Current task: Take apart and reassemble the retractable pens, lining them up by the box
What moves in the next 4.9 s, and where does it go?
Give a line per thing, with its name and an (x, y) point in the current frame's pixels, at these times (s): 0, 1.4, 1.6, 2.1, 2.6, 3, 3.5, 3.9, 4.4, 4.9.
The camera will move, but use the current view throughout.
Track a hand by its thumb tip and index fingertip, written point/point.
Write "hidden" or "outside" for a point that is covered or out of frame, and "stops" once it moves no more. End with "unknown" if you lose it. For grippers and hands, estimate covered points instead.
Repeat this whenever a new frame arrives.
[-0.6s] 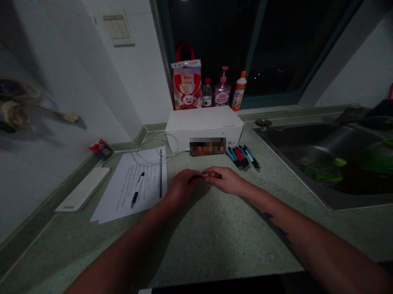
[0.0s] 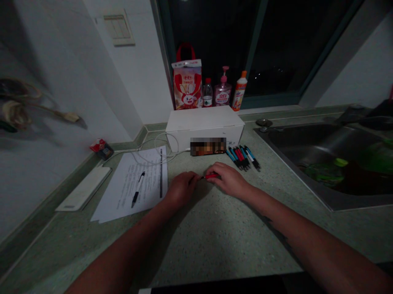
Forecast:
red retractable pen: (209, 176) (204, 173) (214, 163) (207, 175) stops
black pen grip section: hidden (204, 194) (204, 194) (204, 194) (200, 188) (191, 176) (193, 174) (192, 176) (190, 178) (201, 176)
thin pen ink refill: hidden (217, 192) (217, 192) (217, 192) (210, 186) (203, 173) (205, 171) (207, 185) (206, 186) (205, 188)
left hand: (198, 176)/(199, 183) (203, 175)/(204, 176) (199, 176)/(200, 174) (200, 182)/(202, 181) (203, 189)/(204, 187) (192, 178)/(196, 175) (192, 178)/(197, 177) (194, 182)/(197, 184) (198, 178)/(197, 178) (198, 177)/(202, 177)
right hand: (207, 178)/(206, 177) (207, 173)/(199, 172) (212, 166)/(208, 160) (207, 176)/(206, 174) (205, 177)/(205, 177) (209, 173)/(209, 173) (214, 171)/(212, 173) (214, 181)/(208, 183) (203, 189)/(202, 180) (208, 174)/(207, 179)

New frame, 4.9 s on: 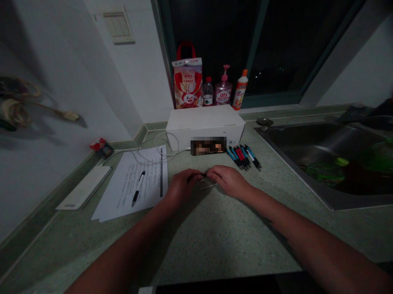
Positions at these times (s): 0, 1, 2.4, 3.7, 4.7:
black pen grip section: (201, 176) (199, 175) (212, 190) (210, 174) (205, 174)
left hand: (198, 176)/(202, 176) (201, 177)/(202, 177) (188, 180)/(194, 177) (201, 178)/(202, 177) (199, 177)/(201, 176)
right hand: (208, 174)/(207, 178) (206, 177)/(203, 178) (209, 195)/(206, 192) (207, 178)/(206, 173) (208, 175)/(207, 177)

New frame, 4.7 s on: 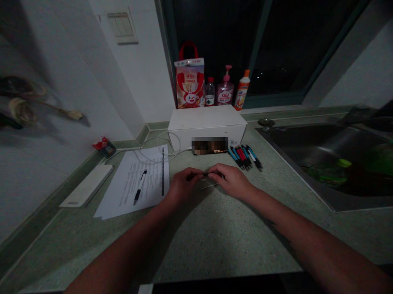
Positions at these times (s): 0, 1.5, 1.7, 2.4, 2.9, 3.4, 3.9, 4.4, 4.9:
black pen grip section: (207, 174) (218, 196) stops
left hand: (201, 176)/(203, 175) (196, 183)/(198, 185) (194, 183)/(196, 185) (199, 183)/(202, 186) (200, 179)/(202, 180) (199, 179)/(201, 181) (198, 178)/(200, 180) (198, 177)/(200, 179) (198, 175)/(200, 177)
right hand: (210, 175)/(208, 177) (215, 182)/(214, 183) (215, 182)/(215, 183) (213, 183)/(212, 184) (215, 174)/(214, 174) (215, 175)/(214, 176) stops

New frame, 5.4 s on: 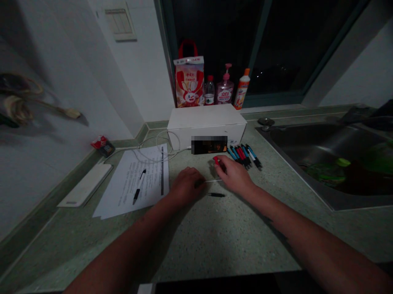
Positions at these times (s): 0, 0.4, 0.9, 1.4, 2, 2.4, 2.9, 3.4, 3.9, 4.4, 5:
red retractable pen: (218, 163) (219, 164) (212, 168) (220, 162) (215, 162) (211, 167) (207, 173) stops
black pen grip section: (217, 195) (217, 195) (217, 195) (218, 195) (194, 166) (198, 169) hidden hidden hidden hidden hidden
thin pen ink refill: (212, 181) (206, 167) (205, 170) (207, 167) (209, 163) (206, 167) hidden hidden hidden hidden hidden
left hand: (202, 184)/(203, 183) (195, 172)/(198, 173) (197, 173)/(201, 172) (212, 195)/(215, 184) (192, 170)/(197, 163) (195, 171)/(201, 168) (197, 175)/(202, 173) (198, 170)/(199, 173) stops
right hand: (216, 165)/(214, 160) (218, 165)/(215, 163) (213, 170)/(209, 169) (219, 163)/(214, 152) (221, 166)/(212, 161) (217, 169)/(208, 166) (209, 174)/(205, 173) stops

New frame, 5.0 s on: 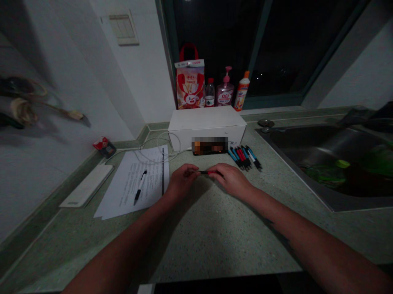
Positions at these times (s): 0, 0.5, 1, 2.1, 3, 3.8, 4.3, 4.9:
red retractable pen: (208, 172) (209, 174) (209, 172) (215, 172) (255, 153) (259, 156) stops
white retractable pen: (141, 187) (141, 187) (141, 187) (141, 187) hidden (207, 178) (206, 171) (208, 174)
left hand: (198, 173)/(198, 171) (198, 173)/(199, 173) (195, 172)/(197, 170) (206, 189)/(207, 188) (168, 166)/(166, 165) (199, 181)/(202, 177) (198, 176)/(202, 173) (199, 177)/(204, 176)
right hand: (210, 174)/(207, 174) (210, 174)/(210, 175) (210, 172)/(211, 172) (212, 167)/(213, 157) (256, 153)/(253, 153) (209, 180)/(202, 175) (212, 170)/(213, 176) (212, 172)/(214, 177)

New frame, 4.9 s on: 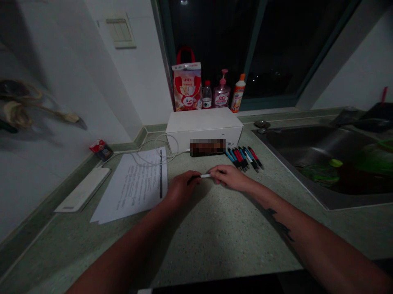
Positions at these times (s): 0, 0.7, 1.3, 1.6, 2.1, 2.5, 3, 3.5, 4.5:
white retractable pen: (206, 176) (209, 176) (209, 176) (206, 177) (217, 166) (218, 162) (210, 168) (204, 172) (212, 174)
black pen grip with ink refill: hidden hidden hidden hidden (196, 171) (209, 186) (211, 192) stops
left hand: (197, 179)/(202, 178) (198, 180)/(203, 178) (200, 179)/(201, 182) (200, 179)/(201, 181) (193, 174)/(195, 174) (203, 189)/(205, 189) (202, 172)/(205, 173) (201, 175)/(203, 174) (206, 189)/(205, 189)
right hand: (210, 173)/(212, 179) (208, 177)/(207, 177) (208, 178)/(207, 179) (207, 178)/(205, 180) (216, 168)/(214, 168) (217, 162)/(213, 161) (209, 173)/(201, 173) (209, 173)/(203, 172) (213, 175)/(209, 174)

